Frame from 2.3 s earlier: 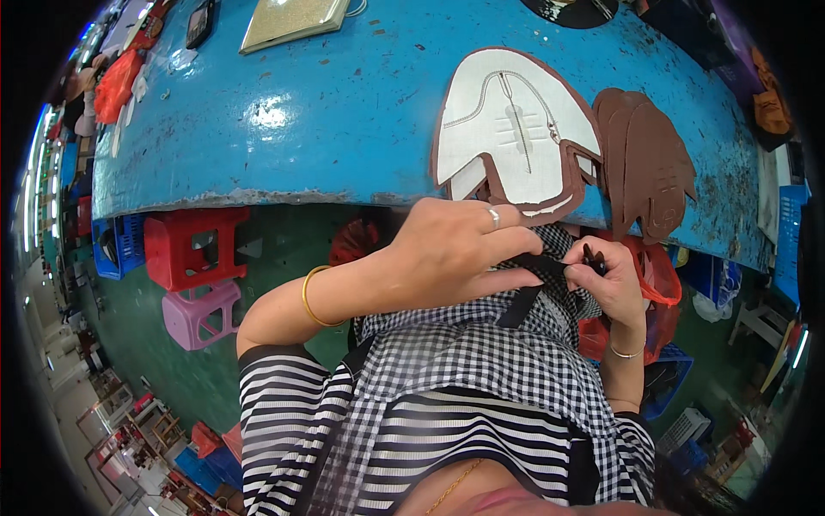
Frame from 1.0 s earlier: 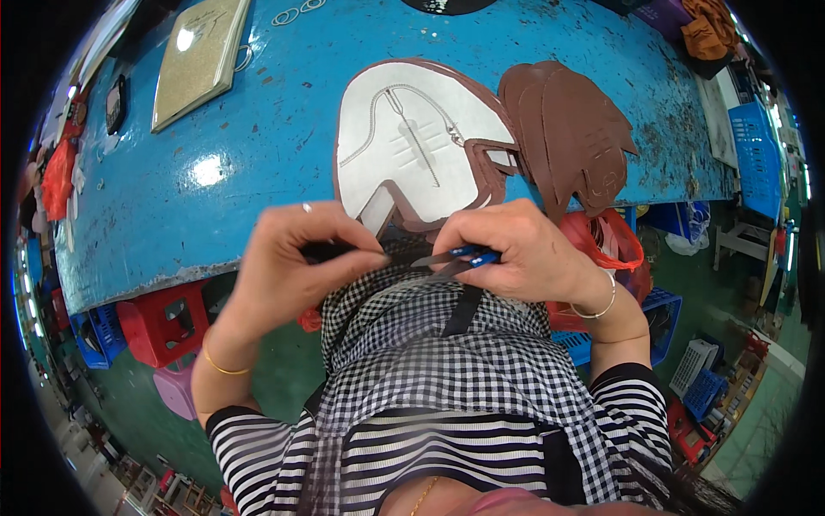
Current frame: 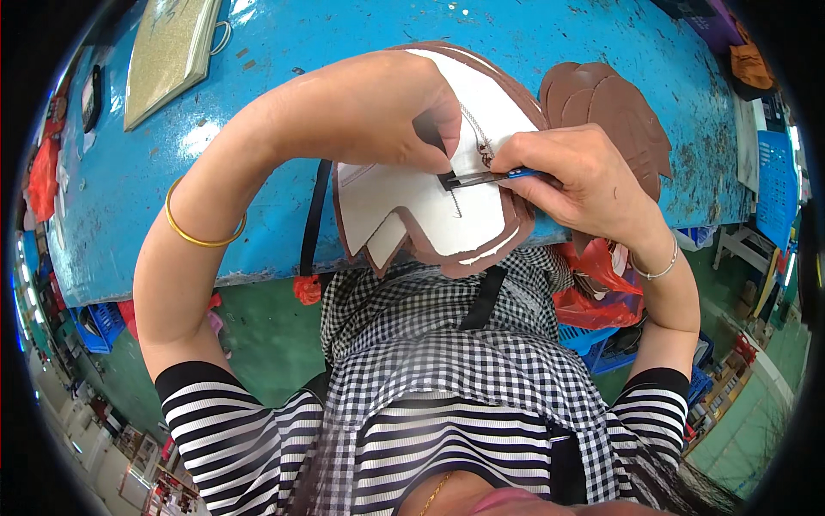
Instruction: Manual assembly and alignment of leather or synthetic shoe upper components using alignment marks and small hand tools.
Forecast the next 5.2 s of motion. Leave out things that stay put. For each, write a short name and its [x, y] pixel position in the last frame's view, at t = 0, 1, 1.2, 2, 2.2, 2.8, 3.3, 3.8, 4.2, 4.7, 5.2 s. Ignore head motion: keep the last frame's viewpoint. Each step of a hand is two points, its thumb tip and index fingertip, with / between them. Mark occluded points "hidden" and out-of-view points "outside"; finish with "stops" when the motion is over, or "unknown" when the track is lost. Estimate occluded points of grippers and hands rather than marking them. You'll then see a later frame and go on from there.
blue-handled thread snips: [503, 175] [477, 132] [482, 130] [692, 156] [718, 165] [502, 196] [478, 142] [473, 218] [485, 162] [717, 175] [502, 176]
long black fabric tape: [436, 148] [418, 114] [409, 101] [417, 140] [439, 159] [423, 141] [415, 130] [350, 56] [144, 108] [439, 143] [427, 115]
brown shoe upper with white lining: [441, 168] [441, 168] [441, 168] [634, 139] [617, 126] [617, 126] [617, 126] [617, 126] [617, 126] hidden hidden
brown shoe upper with white lining: hidden hidden hidden [447, 185] [447, 185] [447, 185] [447, 185] [447, 185] [442, 191] [607, 141] [607, 141]
left hand: [435, 164]/[428, 151] [410, 125]/[410, 111] [415, 121]/[406, 106] [442, 169]/[428, 162] [449, 183]/[441, 173] [420, 153]/[399, 136] [418, 147]/[407, 131] [335, 72]/[352, 71] outside [450, 165]/[441, 154] [429, 127]/[417, 110]
right hand: [508, 185]/[507, 168] [469, 149]/[490, 116] [474, 146]/[494, 119] [671, 159]/[678, 129] [708, 168]/[700, 146] [513, 194]/[507, 179] [479, 156]/[493, 124] [482, 219]/[482, 189] [477, 176]/[466, 147] [701, 166]/[693, 145] [510, 178]/[499, 164]

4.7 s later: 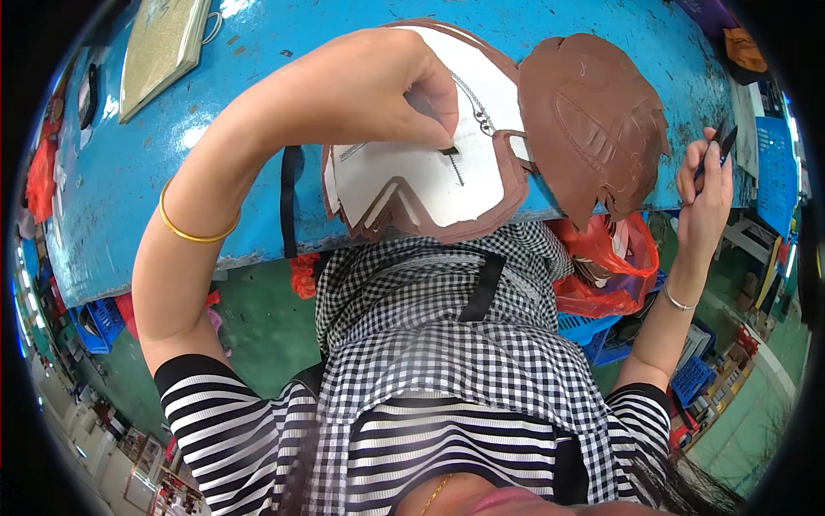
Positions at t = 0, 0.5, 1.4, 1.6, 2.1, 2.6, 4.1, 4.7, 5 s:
blue-handled thread snips: [717, 151] [492, 146] [484, 91] [437, 139] [555, 56] [703, 133] [482, 92] [517, 127] [497, 152]
long black fabric tape: [425, 114] [413, 88] [377, 56] [358, 24] [399, 39] [433, 117] [418, 88] [432, 107] [435, 126]
brown shoe upper with white lining: [432, 148] [432, 148] [432, 148] [432, 148] [503, 67] [601, 113] stops
left hand: [438, 135]/[428, 126] [416, 99]/[403, 84] [391, 85]/[385, 73] [343, 44]/[348, 41] [363, 45]/[364, 49] [438, 128]/[429, 117] [424, 108]/[408, 100] [424, 116]/[417, 91] [434, 134]/[427, 120]
right hand: [701, 142]/[692, 120] [501, 150]/[489, 134] [466, 114]/[478, 85] [464, 147]/[462, 119] [528, 62]/[512, 68] [691, 135]/[688, 122] [468, 117]/[480, 85] [519, 146]/[519, 108] [507, 153]/[499, 129]

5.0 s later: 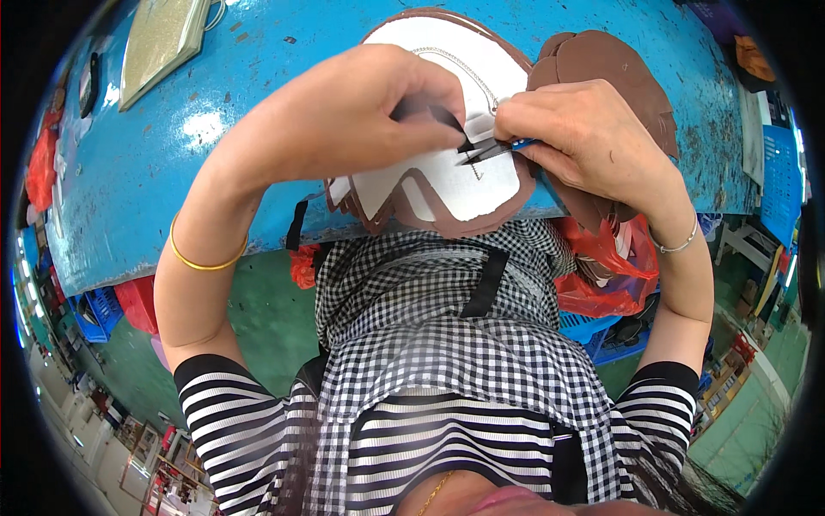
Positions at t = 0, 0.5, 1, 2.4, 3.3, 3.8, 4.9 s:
blue-handled thread snips: [503, 147] [496, 110] [486, 84] [712, 147] [482, 134] [478, 94] [706, 145]
long black fabric tape: [441, 119] [429, 85] [419, 74] [356, 52] [415, 86] [409, 77] [424, 116]
left hand: [439, 126]/[432, 112] [426, 91]/[413, 78] [422, 89]/[411, 78] [369, 94]/[367, 81] [416, 102]/[409, 81] [402, 94]/[401, 78] [425, 132]/[423, 123]
right hand: [513, 148]/[506, 124] [494, 120]/[489, 103] [473, 100]/[485, 74] [699, 148]/[694, 128] [490, 140]/[484, 123] [461, 109]/[479, 86] [701, 145]/[690, 130]

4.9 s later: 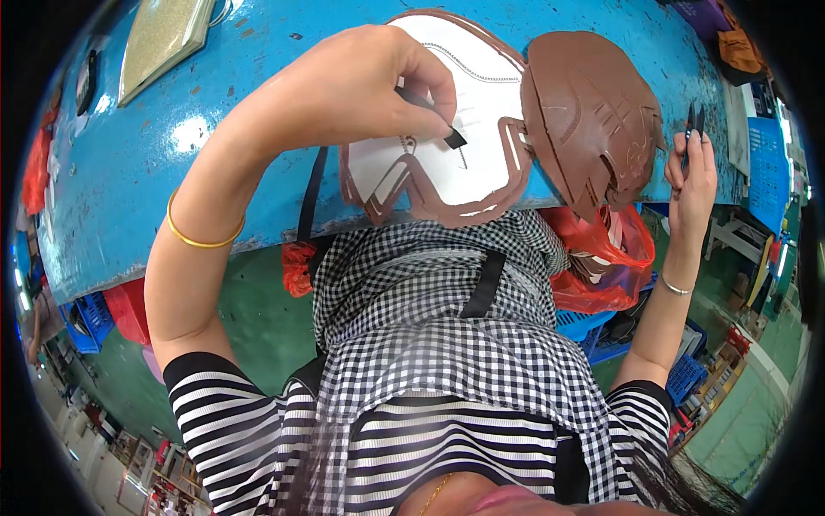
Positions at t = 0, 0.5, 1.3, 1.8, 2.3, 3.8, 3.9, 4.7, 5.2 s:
blue-handled thread snips: [692, 134] [512, 132] [501, 94] [474, 121] [414, 112] [515, 232] [516, 235] [708, 175] hidden
long black fabric tape: [425, 108] [436, 101] [419, 86] [311, 87] [355, 179] [470, 229] [470, 231] [486, 216] [382, 339]
brown shoe upper with white lining: [445, 129] [445, 129] [445, 129] [445, 129] [436, 108] [641, 90] stops
left hand: [427, 123]/[424, 116] [438, 119]/[432, 106] [414, 93]/[407, 75] [329, 87]/[327, 91] [373, 210]/[373, 212] [454, 239]/[460, 217] [461, 246]/[465, 223] [233, 273]/[230, 269] [386, 330]/[368, 323]
right hand: [687, 134]/[676, 121] [518, 136]/[514, 120] [487, 109]/[497, 84] [473, 132]/[482, 102] [440, 131]/[453, 109] [487, 242]/[492, 223] [477, 250]/[481, 235] [725, 168]/[714, 176] [472, 241]/[458, 262]

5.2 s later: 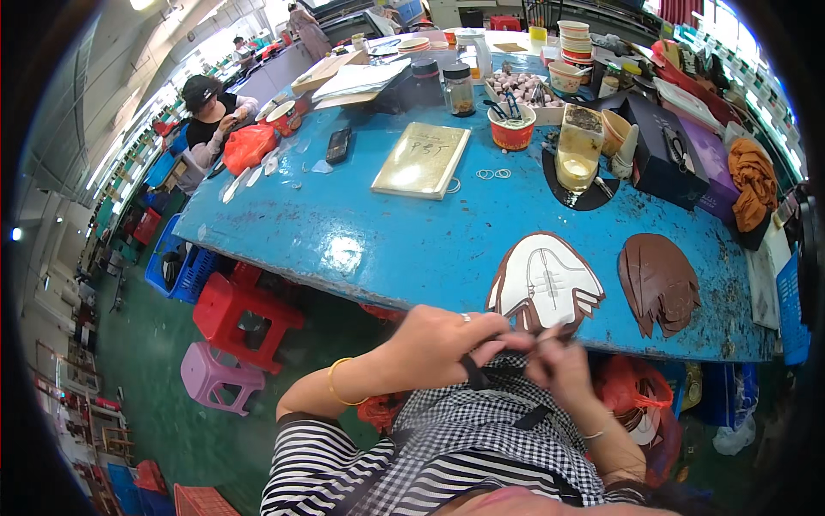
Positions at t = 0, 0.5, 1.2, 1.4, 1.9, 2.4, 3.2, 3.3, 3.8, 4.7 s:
blue-handled thread snips: hidden hidden [583, 366] [554, 376] [545, 377] [537, 354] [576, 309] [606, 294] [602, 293] [574, 297]
long black fabric tape: [480, 368] [566, 348] [165, 287] [288, 262] [516, 363] [503, 333] [458, 169] [519, 227] [541, 284] [546, 279]
left hand: [495, 341]/[494, 325] [413, 337]/[419, 328] [30, 277]/[29, 238] [258, 182]/[295, 167] [521, 379]/[534, 356] [506, 345]/[505, 343] [480, 182]/[482, 179] [528, 240]/[527, 235] [543, 297]/[543, 295] [544, 276]/[539, 264]
right hand: [542, 336]/[531, 354] [723, 341]/[720, 331] [559, 374]/[559, 381] [546, 374]/[548, 368] [530, 382]/[529, 368] [524, 363]/[521, 345] [569, 315]/[574, 290] [597, 294]/[606, 280] [596, 295]/[599, 292] [576, 302]/[577, 293]

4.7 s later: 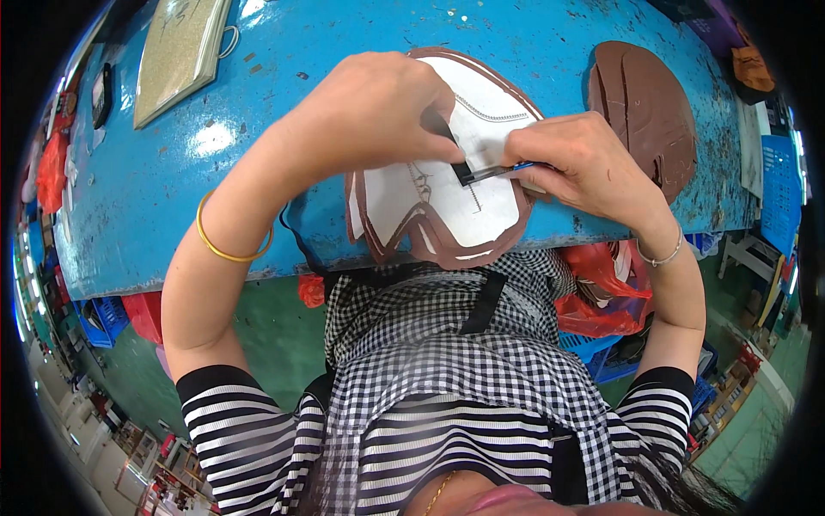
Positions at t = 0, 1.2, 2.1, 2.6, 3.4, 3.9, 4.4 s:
blue-handled thread snips: [509, 169] [420, 198] [529, 189] [482, 161] [433, 226] [598, 183] [701, 163]
long black fabric tape: [446, 139] [392, 17] [441, 155] [427, 133] [357, 41] [381, 109] [460, 227]
brown shoe upper with white lining: hidden hidden [455, 169] [455, 169] [455, 169] [610, 134] [626, 139]
left hand: [441, 136]/[424, 113] [342, 31]/[356, 19] [444, 160]/[434, 144] [432, 150]/[420, 137] [342, 51]/[356, 41] [432, 134]/[427, 125] [467, 245]/[467, 233]
right hand: [515, 176]/[516, 162] [458, 200]/[461, 179] [544, 184]/[542, 166] [498, 171]/[492, 157] [459, 220]/[461, 195] [650, 162]/[641, 148] [698, 168]/[695, 149]

